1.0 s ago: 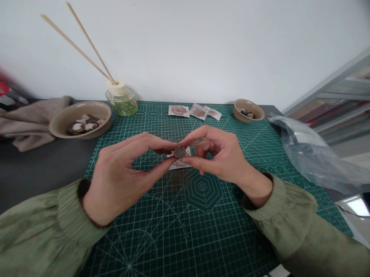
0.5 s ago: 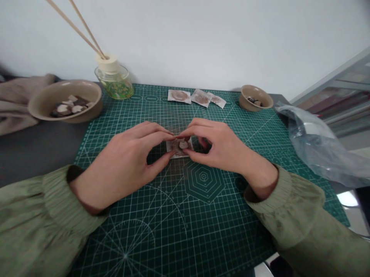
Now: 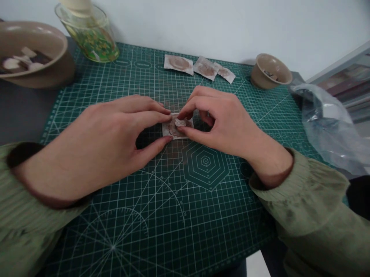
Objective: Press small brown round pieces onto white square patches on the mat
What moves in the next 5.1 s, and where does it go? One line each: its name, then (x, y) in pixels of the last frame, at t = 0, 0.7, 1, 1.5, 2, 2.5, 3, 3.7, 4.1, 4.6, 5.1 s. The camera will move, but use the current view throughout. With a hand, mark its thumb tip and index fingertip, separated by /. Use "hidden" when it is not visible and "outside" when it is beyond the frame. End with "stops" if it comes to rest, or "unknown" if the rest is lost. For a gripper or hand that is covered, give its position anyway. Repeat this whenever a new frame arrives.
small brown round piece: (180, 122) (177, 123) (175, 126) (184, 120) (186, 126) (175, 128) (178, 120) (176, 125) (198, 81) (188, 96) (184, 105)
left hand: (169, 136)/(170, 123) (169, 138)/(171, 121) (169, 136)/(171, 119) (168, 137)/(169, 122) (170, 133)/(170, 122) (170, 132)/(168, 123) (170, 134)/(169, 123) (170, 136)/(171, 125) (195, 124)/(190, 78) (186, 102)/(178, 99) (188, 110)/(180, 103)
right hand: (178, 127)/(180, 124) (178, 127)/(181, 125) (177, 129)/(182, 129) (179, 126)/(184, 126) (177, 130)/(182, 128) (176, 134)/(179, 131) (177, 128)/(181, 127) (173, 130)/(177, 126) (183, 107)/(199, 85) (179, 124)/(191, 82) (177, 131)/(188, 101)

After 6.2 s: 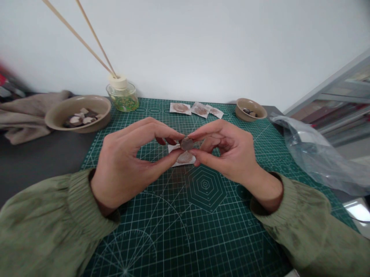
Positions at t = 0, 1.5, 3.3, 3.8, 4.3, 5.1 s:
small brown round piece: (187, 144) (186, 144) (203, 123) (207, 115) (198, 130) (186, 149)
white square patch with brown stain: (182, 155) (182, 155) (185, 138) (178, 128) (170, 156) (181, 153)
left hand: (189, 147)/(184, 143) (188, 147)/(184, 143) (178, 126)/(170, 125) (181, 122)/(163, 120) (174, 155)/(167, 145) (168, 173)/(179, 157)
right hand: (181, 161)/(187, 140) (182, 159)/(185, 141) (196, 129)/(195, 120) (202, 122)/(202, 113) (193, 136)/(191, 132) (183, 154)/(184, 151)

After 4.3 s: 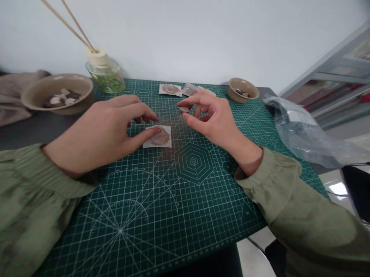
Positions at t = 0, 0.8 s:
small brown round piece: (184, 109) (174, 130)
white square patch with brown stain: (157, 137) (170, 135)
left hand: (159, 133)/(154, 126) (154, 151)/(167, 138)
right hand: (179, 115)/(177, 112) (172, 135)/(172, 132)

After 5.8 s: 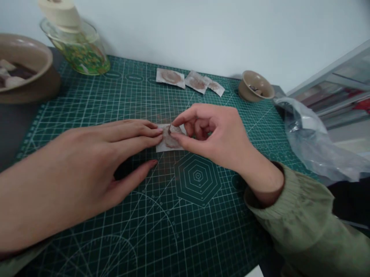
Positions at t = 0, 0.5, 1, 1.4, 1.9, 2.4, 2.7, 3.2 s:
small brown round piece: (175, 130) (181, 124) (176, 127) (182, 119) (182, 119) (186, 114) (190, 108) (205, 92)
white square patch with brown stain: (171, 138) (171, 138) (171, 138) (171, 138) (171, 138) (171, 138) (172, 138) (177, 117)
left hand: (156, 163)/(165, 142) (173, 136)/(177, 116) (170, 132)/(174, 124) (162, 125)/(166, 115) (159, 132)/(157, 125) (159, 129)/(154, 126) (162, 127)/(155, 124) (165, 105)/(157, 102)
right hand: (165, 137)/(173, 130) (172, 160)/(182, 117) (173, 164)/(180, 120) (175, 151)/(184, 114) (173, 143)/(183, 114) (175, 139)/(187, 110) (180, 134)/(193, 105) (198, 109)/(206, 90)

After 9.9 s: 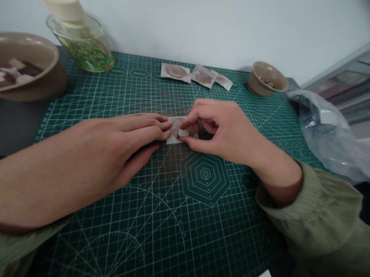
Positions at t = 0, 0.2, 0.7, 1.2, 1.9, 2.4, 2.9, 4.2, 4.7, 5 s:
small brown round piece: (183, 133) (183, 125) (193, 128) (190, 116) (187, 124) (188, 124) (191, 116) (192, 132) (186, 133) (191, 130)
left hand: (159, 148)/(180, 133) (157, 149)/(176, 134) (161, 149)/(179, 136) (174, 141)/(182, 115) (180, 129)/(183, 122) (181, 129)/(185, 125) (173, 132)/(181, 109) unknown
right hand: (185, 135)/(186, 134) (184, 131)/(186, 130) (184, 133)/(186, 133) (180, 138)/(193, 117) (186, 154)/(194, 116) (186, 158)/(196, 115) (182, 137)/(193, 113) (183, 136)/(185, 133) (178, 137)/(184, 134) (181, 134)/(184, 131)

